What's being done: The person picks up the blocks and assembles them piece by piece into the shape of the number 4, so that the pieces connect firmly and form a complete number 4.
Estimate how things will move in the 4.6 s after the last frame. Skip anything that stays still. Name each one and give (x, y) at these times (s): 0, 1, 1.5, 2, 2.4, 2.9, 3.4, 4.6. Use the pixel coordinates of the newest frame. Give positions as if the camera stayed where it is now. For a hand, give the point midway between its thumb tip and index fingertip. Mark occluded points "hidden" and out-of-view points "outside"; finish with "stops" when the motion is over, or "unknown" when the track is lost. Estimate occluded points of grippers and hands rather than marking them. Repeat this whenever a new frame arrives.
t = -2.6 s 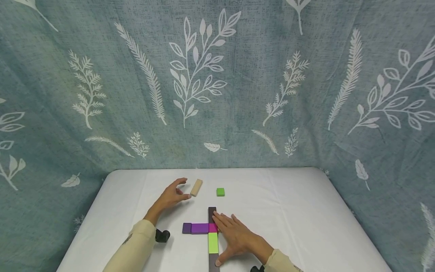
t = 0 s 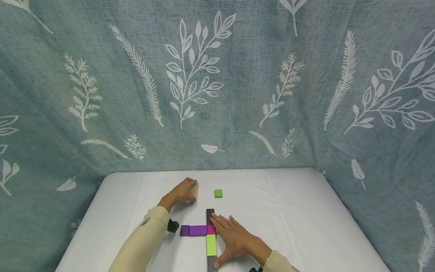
tan wooden rectangular block: (194, 191) (193, 195) (191, 199) (190, 203) (189, 206) (186, 210) stops
left hand: (202, 188) (201, 192) (200, 195) (198, 200) (197, 203) (195, 207) stops

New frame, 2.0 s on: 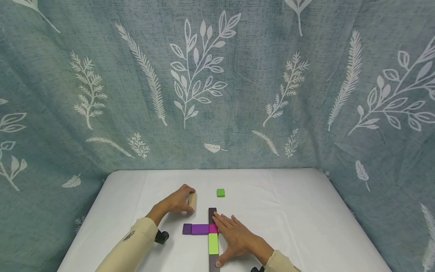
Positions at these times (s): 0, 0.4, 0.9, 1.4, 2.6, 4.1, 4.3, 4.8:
tan wooden rectangular block: (192, 202) (191, 204) (189, 209) (189, 210) stops
left hand: (201, 199) (200, 202) (197, 206) (197, 207) stops

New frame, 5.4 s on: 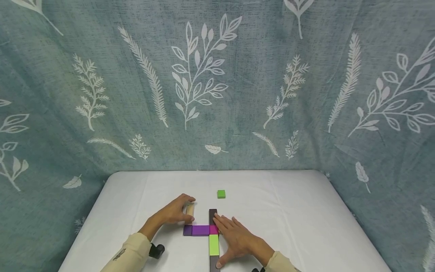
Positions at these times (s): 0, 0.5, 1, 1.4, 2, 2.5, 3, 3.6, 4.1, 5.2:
small green square block: (221, 194) (221, 194) (221, 194) (221, 194) (221, 194) (221, 194) (221, 194) (220, 193) (219, 193) (203, 195)
left hand: (201, 207) (205, 193) (213, 189) (215, 185) (224, 183) (226, 187) (227, 193) (226, 192) (224, 191) (210, 193)

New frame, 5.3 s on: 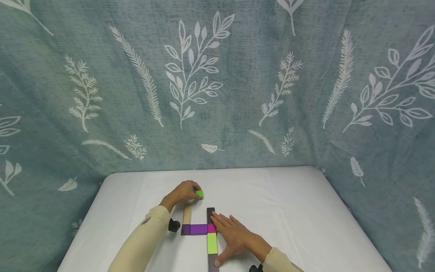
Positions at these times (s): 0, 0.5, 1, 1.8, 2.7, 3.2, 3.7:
small green square block: (199, 194) (193, 197) (189, 198) stops
left hand: (206, 193) (200, 195) (196, 196) stops

